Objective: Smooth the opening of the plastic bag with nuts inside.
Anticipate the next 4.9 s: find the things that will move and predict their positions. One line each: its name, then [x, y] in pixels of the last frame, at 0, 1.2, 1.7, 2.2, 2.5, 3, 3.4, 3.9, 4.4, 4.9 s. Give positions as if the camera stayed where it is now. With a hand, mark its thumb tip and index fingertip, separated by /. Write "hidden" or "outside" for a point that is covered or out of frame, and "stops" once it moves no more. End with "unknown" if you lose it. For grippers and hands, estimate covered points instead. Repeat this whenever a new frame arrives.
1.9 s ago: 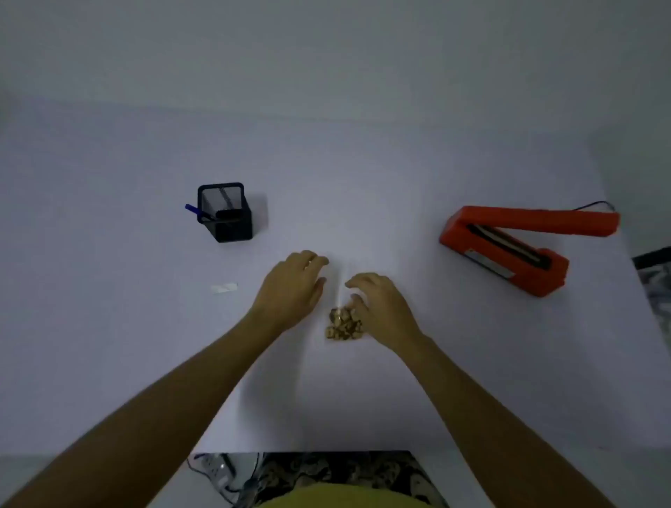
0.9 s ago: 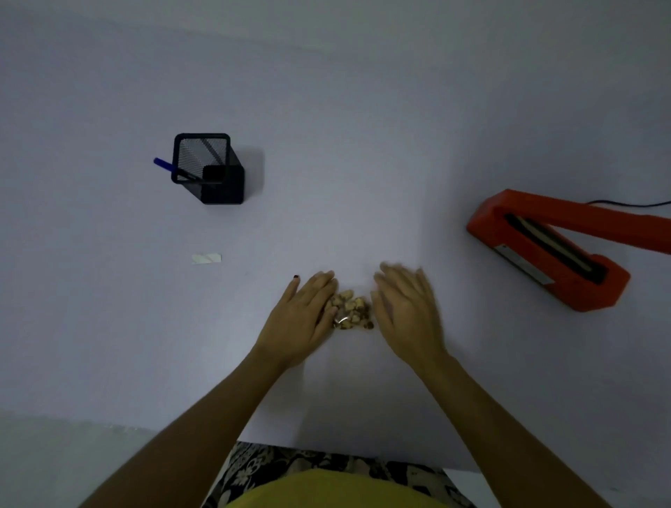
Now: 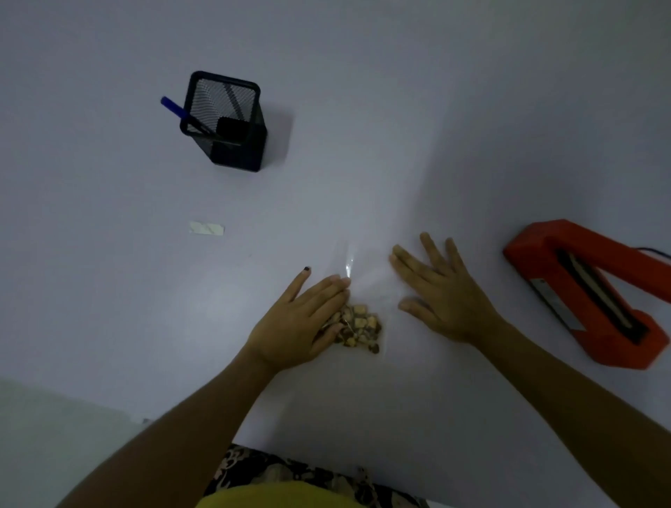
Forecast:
left hand: [340, 319]/[344, 290] [337, 313]/[337, 285] [338, 311]/[337, 283] [339, 311]/[338, 282] [338, 312]/[338, 283] [340, 311]/[338, 280] [340, 312]/[338, 282] [342, 311]/[338, 281] [339, 311]/[338, 279] [339, 248]/[323, 230]
right hand: [401, 298]/[398, 254] [340, 285]/[340, 240] [375, 315]/[370, 273] [393, 318]/[392, 279] [392, 317]/[388, 273] [373, 306]/[366, 263] [347, 273]/[337, 240] [372, 281]/[414, 231] [391, 282]/[409, 281] [389, 286]/[403, 289]

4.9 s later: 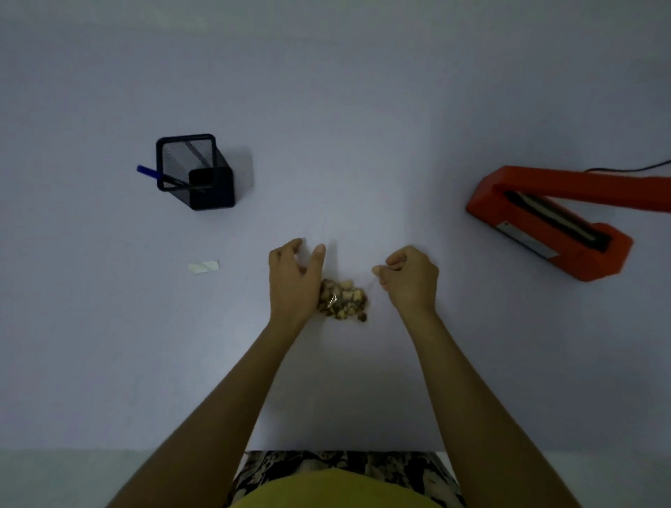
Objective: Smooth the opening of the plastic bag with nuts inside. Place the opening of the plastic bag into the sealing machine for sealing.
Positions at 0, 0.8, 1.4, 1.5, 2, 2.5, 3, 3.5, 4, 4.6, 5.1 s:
clear plastic bag of nuts: [345, 285] [383, 284] [533, 262] [537, 256] [545, 255] [541, 254] [528, 253] [528, 255] [528, 256] [523, 256] [520, 256]
red heat sealing machine: [560, 216] [560, 216] [560, 216] [560, 216] [560, 216] [560, 216] [581, 212] [547, 222] [533, 224] [528, 224] [525, 223]
left hand: [318, 247]/[302, 237] [375, 265]/[379, 275] [529, 229]/[528, 246] [530, 224]/[526, 240] [548, 218]/[537, 233] [537, 219]/[534, 234] [534, 215]/[513, 234] [534, 215]/[518, 233] [535, 219]/[524, 230] [508, 238]/[500, 232] [504, 239]/[497, 229]
right hand: [376, 269]/[388, 268] [420, 279]/[413, 278] [572, 272]/[559, 270] [576, 267]/[562, 265] [581, 254]/[579, 253] [592, 254]/[574, 270] outside outside/[662, 251] [657, 235]/[641, 259] [649, 236]/[646, 260] [647, 237]/[648, 260]

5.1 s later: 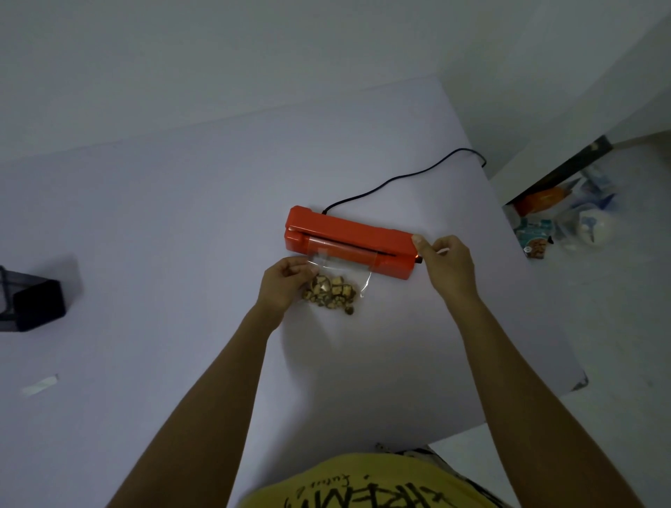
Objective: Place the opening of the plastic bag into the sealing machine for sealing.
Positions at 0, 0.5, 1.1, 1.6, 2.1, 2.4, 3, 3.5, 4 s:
red heat sealing machine: [351, 242] [352, 241] [353, 243] [343, 234] [315, 230] [324, 231] stops
left hand: [314, 269]/[311, 261] [313, 270]/[311, 261] [311, 271]/[310, 263] [309, 272]/[311, 265] [308, 271]/[312, 265] [303, 261]/[306, 262] [299, 241]/[302, 210] [303, 247]/[305, 209] [304, 246]/[307, 212]
right hand: [417, 234]/[431, 251] [416, 233]/[433, 244] [415, 236]/[421, 249] [358, 151]/[374, 164] [194, 85]/[214, 108] [342, 181]/[342, 197] [358, 277]/[354, 282] [368, 261]/[363, 275] [356, 245]/[351, 266]

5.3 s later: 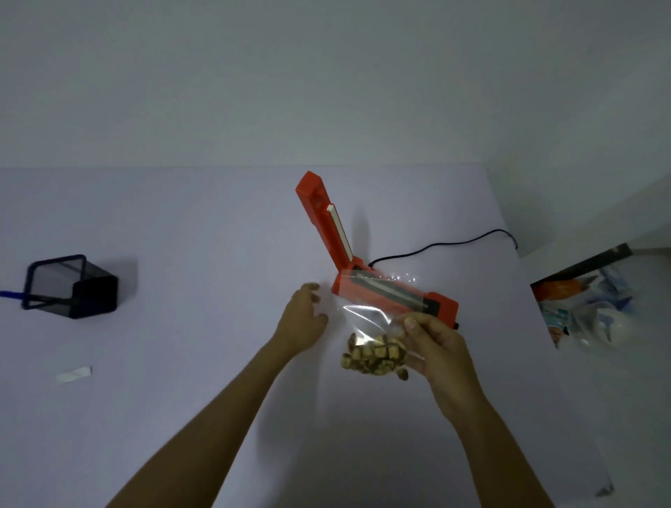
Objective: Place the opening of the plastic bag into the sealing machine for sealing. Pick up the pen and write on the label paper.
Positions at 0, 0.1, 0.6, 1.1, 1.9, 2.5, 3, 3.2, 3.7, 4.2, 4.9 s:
clear plastic bag of nuts: [376, 333] [364, 337] [222, 349] [205, 345] [146, 374] stops
blue and black marker pen: [29, 297] [29, 297] [29, 297] [29, 297] [29, 297] [8, 278] outside outside outside outside [100, 408]
left hand: [322, 313]/[317, 286] [324, 324]/[340, 320] [205, 349]/[207, 354] [196, 337]/[181, 321] outside outside outside outside outside outside [12, 372]/[11, 365]
right hand: [408, 322]/[396, 324] [395, 326]/[383, 328] [257, 334]/[255, 333] [234, 324]/[249, 313] [97, 287]/[106, 273] outside/[8, 281] outside outside outside outside [63, 419]/[70, 393]

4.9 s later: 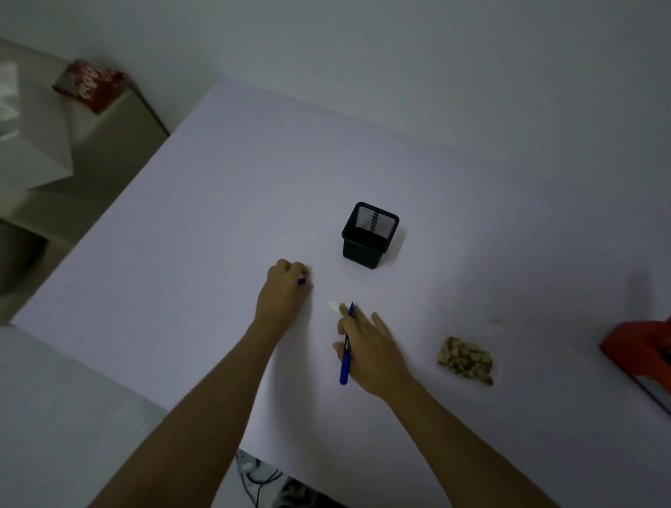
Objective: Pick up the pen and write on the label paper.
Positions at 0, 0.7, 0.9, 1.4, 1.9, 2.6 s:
blue and black marker pen: [347, 344] [346, 347] [346, 345] [347, 345] [350, 323] [381, 311]
small blue pen cap: [301, 281] [285, 256] stops
small white label paper: [335, 307] [340, 308] [340, 307] [340, 306] [343, 309] [353, 304]
left hand: [305, 283]/[302, 276] [327, 303]/[330, 305] [332, 301]/[330, 295] [334, 298]/[331, 297] [335, 306]/[335, 316] [339, 295]/[345, 294]
right hand: [337, 342]/[340, 322] [351, 352]/[341, 314] [349, 349]/[341, 311] [343, 345]/[340, 319] [345, 319]/[350, 317] [369, 307]/[379, 309]

